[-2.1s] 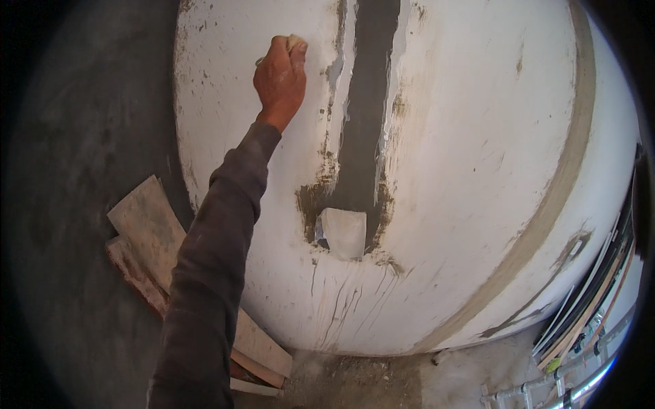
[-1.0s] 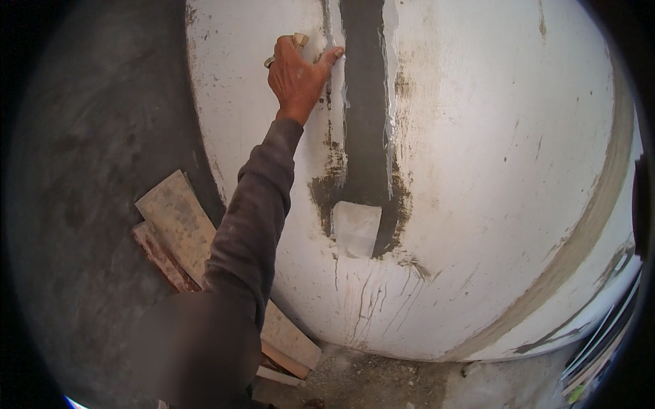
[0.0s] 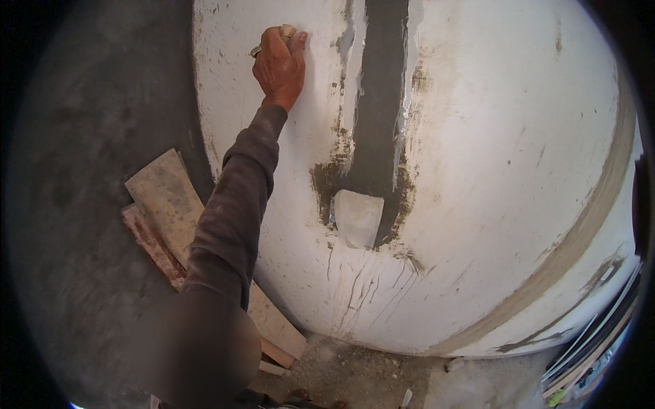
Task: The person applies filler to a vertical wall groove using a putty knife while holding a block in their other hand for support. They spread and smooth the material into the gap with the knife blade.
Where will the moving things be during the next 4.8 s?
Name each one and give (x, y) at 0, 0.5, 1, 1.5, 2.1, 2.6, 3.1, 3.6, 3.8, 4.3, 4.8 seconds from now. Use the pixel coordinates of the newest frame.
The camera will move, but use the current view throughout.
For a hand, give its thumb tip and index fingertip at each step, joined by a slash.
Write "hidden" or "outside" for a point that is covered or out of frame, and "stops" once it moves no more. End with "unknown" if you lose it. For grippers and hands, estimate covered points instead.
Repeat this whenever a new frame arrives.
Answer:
metal putty knife: hidden (425, 327) (427, 202) (402, 130) (388, 125) (386, 128) (390, 108) (390, 124) (387, 125) (396, 114) (387, 134)
right hand: (400, 393)/(398, 396) (418, 341)/(430, 305) (428, 218)/(429, 216) (411, 136)/(410, 124) (393, 120)/(395, 111) (388, 127)/(392, 116) (392, 111)/(393, 98) (393, 121)/(392, 107) (391, 122)/(392, 109) (397, 118)/(400, 106) (387, 135)/(394, 125)

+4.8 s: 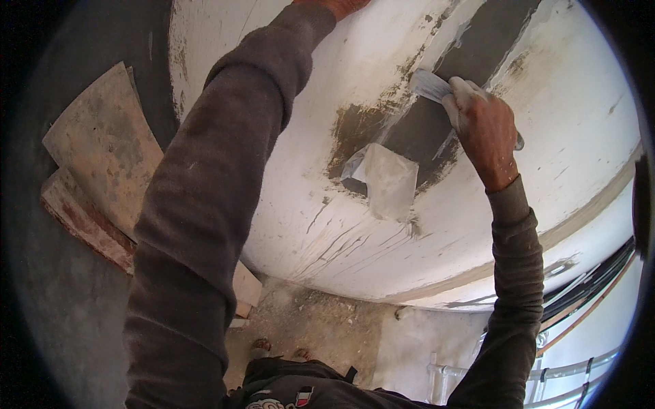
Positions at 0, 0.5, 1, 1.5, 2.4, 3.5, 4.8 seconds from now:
metal putty knife: (443, 93) (460, 81) (450, 94) (460, 85) (430, 116) (447, 94) (454, 89)
right hand: (445, 95)/(454, 86) (457, 89)/(465, 81) (454, 95)/(463, 90) (455, 95)/(465, 91) (438, 112)/(448, 107) (448, 98)/(459, 94) (449, 97)/(461, 96)

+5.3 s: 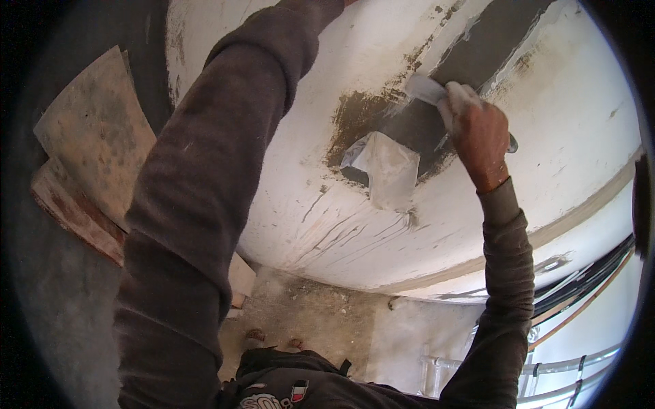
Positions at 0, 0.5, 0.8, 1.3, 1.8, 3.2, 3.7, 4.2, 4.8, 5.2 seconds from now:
metal putty knife: (440, 96) (440, 98) (443, 97) (448, 90) (434, 102) (443, 94) (435, 100) (465, 77) (454, 91) (448, 95)
right hand: (444, 98)/(454, 94) (443, 100)/(453, 94) (442, 101)/(452, 93) (445, 99)/(456, 93) (434, 102)/(444, 96) (441, 102)/(453, 98) (439, 106)/(448, 101) (458, 87)/(468, 84) (452, 100)/(463, 95) (444, 102)/(456, 101)

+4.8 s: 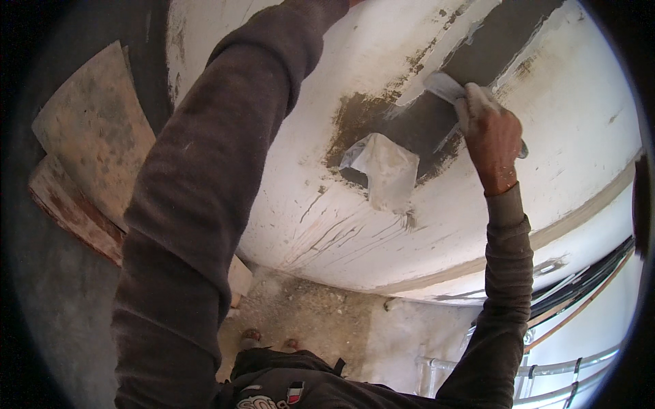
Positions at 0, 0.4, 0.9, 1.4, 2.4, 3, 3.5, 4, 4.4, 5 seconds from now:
metal putty knife: (456, 95) (450, 99) (429, 109) (437, 108) (455, 101) (451, 96) (429, 106) (454, 91) (446, 102) (448, 106)
right hand: (454, 104)/(465, 100) (447, 106)/(458, 105) (435, 111)/(446, 107) (440, 114)/(448, 109) (455, 116)/(464, 113) (447, 105)/(455, 100) (439, 111)/(442, 101) (449, 99)/(459, 93) (447, 106)/(452, 100) (448, 108)/(457, 106)

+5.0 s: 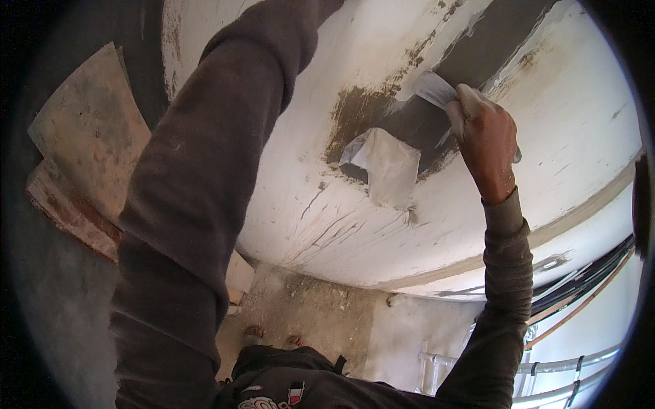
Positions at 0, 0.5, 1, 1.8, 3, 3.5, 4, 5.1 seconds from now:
metal putty knife: (448, 98) (434, 93) (446, 100) (419, 95) (434, 97) (457, 90) (425, 82) (458, 87)
right hand: (448, 100)/(457, 98) (444, 97)/(454, 99) (446, 101)/(454, 102) (433, 103)/(439, 101) (436, 102)/(443, 99) (457, 94)/(465, 97) (435, 93)/(444, 96) (461, 89)/(469, 95)

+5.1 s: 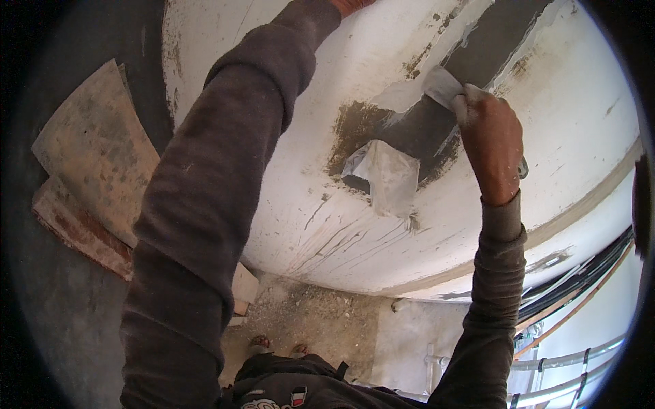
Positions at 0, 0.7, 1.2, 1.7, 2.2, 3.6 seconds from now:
metal putty knife: (453, 96) (455, 101) (444, 89) (444, 95) (426, 91) (423, 80)
right hand: (456, 98)/(464, 103) (450, 100)/(461, 106) (449, 90)/(457, 94) (446, 96)/(454, 97) (429, 99)/(435, 98) (432, 89)/(444, 91)

